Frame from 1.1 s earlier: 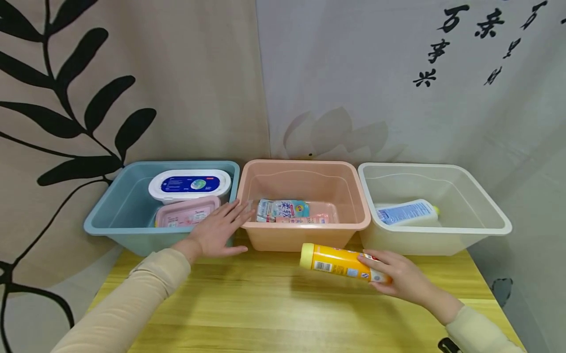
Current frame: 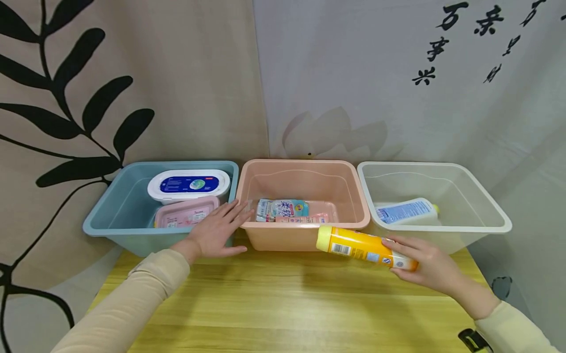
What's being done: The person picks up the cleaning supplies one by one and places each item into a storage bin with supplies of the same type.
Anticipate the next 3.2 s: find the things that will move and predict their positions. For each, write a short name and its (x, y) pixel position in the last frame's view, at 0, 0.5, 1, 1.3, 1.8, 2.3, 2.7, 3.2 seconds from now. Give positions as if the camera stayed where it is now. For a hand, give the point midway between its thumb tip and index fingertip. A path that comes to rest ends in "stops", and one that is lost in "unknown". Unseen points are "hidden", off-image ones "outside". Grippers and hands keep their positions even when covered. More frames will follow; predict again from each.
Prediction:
yellow-orange cleaner bottle: (367, 249) (384, 231) (393, 217) (399, 206) (402, 195) (402, 188) stops
right hand: (381, 256) (400, 241) (410, 227) (411, 217) (414, 207) (411, 199) (411, 197) (405, 200)

